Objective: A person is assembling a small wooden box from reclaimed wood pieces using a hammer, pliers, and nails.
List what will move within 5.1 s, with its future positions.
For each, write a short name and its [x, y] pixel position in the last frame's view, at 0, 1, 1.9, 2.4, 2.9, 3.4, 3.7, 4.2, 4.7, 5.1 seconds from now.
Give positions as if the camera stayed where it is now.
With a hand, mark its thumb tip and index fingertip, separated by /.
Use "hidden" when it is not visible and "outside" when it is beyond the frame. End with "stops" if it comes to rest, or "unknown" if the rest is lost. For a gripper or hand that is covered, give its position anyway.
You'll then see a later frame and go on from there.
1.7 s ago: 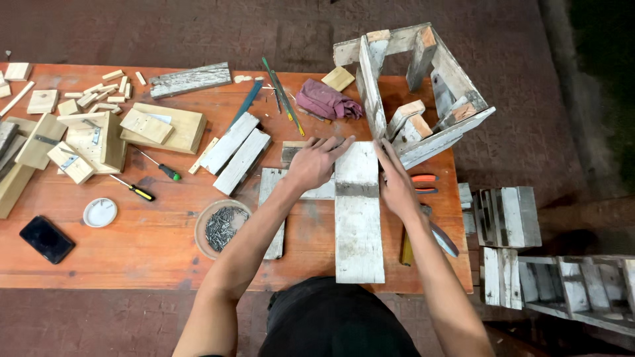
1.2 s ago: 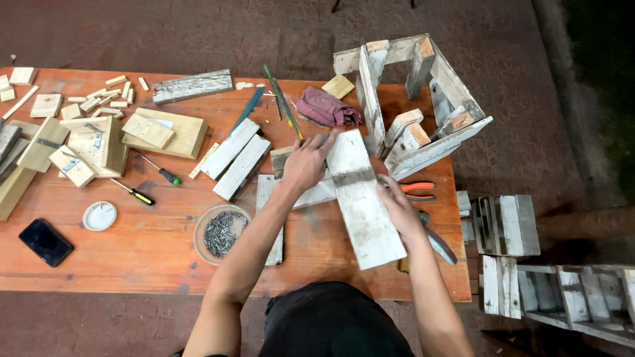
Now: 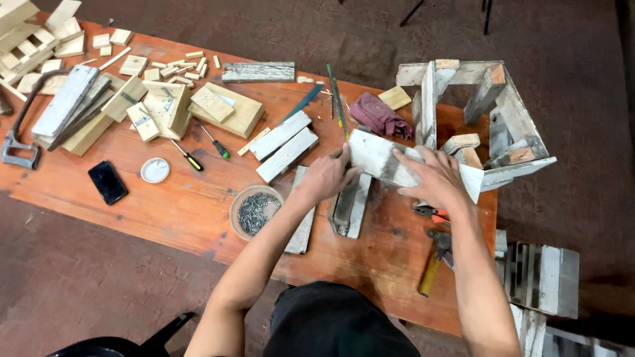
wide white plank with gray stripe, joined to a wooden side panel: [397, 167] [417, 169] stops
left hand: [360, 170]/[346, 146] [384, 163]/[384, 130] [392, 155]/[375, 132] [396, 153]/[379, 132] [383, 149]/[377, 131] [387, 154]/[383, 133] [380, 152]/[378, 132] [377, 151]/[375, 133] [380, 143]/[376, 133] [383, 147]/[378, 134]
right hand: [399, 192]/[395, 155] [417, 197]/[413, 160] [417, 191]/[414, 155] [412, 191]/[422, 145] stops

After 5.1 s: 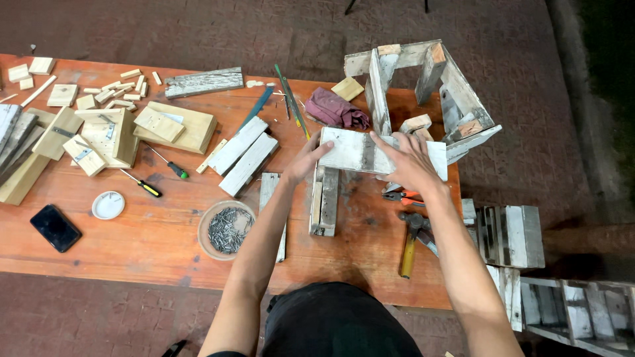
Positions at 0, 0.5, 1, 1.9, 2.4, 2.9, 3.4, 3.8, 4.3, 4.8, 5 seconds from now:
wide white plank with gray stripe, joined to a wooden side panel: [375, 154] [374, 154] [374, 155] [375, 154] [378, 142] [374, 143] [372, 142] [378, 140] [373, 141] [367, 137] [363, 139]
partly assembled weathered wooden box frame: [449, 100] [449, 100] [449, 100] [449, 100] [449, 100] [449, 100] [449, 103] [441, 112] stops
left hand: [336, 141]/[331, 128] [334, 141]/[330, 129] [332, 142]/[328, 130] [332, 140]/[326, 127] [341, 129]/[334, 118] [332, 128]/[324, 121] [324, 131]/[321, 121] [333, 128]/[328, 118] [331, 128]/[323, 118] [325, 130]/[316, 122] [318, 131]/[312, 124]
right hand: [376, 179]/[372, 136] [373, 179]/[372, 134] [375, 177]/[372, 136] [374, 177]/[372, 134] [379, 166]/[374, 125] [406, 172]/[442, 144] [440, 146]/[429, 154] [408, 160]/[398, 168] [413, 156]/[404, 169] stops

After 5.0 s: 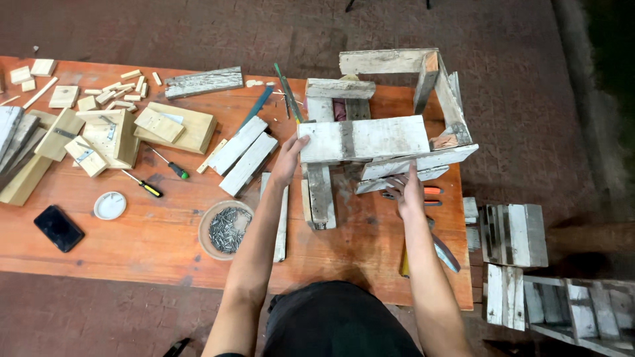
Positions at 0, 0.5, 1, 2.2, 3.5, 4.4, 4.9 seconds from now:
wide white plank with gray stripe, joined to a wooden side panel: [358, 140] [361, 140] [362, 141] [348, 148] stops
short white wooden block: [249, 164] [249, 164] [249, 164] [249, 164] [235, 158] [262, 173] [268, 199]
left hand: [313, 133]/[308, 125] [318, 133]/[312, 125] [319, 132]/[309, 118] [298, 146]/[292, 131] [311, 145]/[304, 129] [306, 145]/[301, 133] [303, 144]/[298, 131]
right hand: [412, 161]/[405, 173] [328, 209]/[326, 211] [329, 215]/[324, 214] [309, 218]/[314, 221] [244, 186]/[229, 174] [283, 204]/[282, 205] [269, 228]/[286, 200]

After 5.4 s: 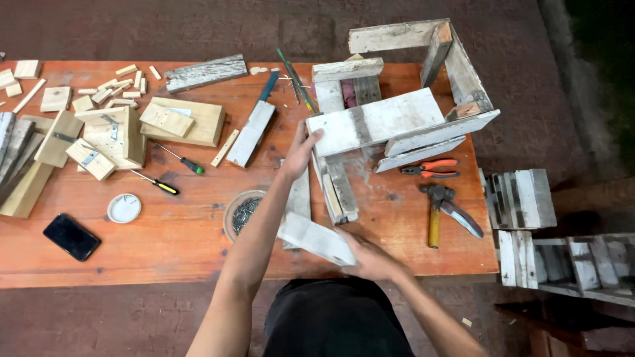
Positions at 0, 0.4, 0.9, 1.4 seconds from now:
short white wooden block: [317, 240] [422, 213] [443, 134] [440, 122]
right hand: [340, 273]/[335, 227] [459, 232]/[431, 201] [459, 152]/[450, 113] [454, 130]/[444, 96]

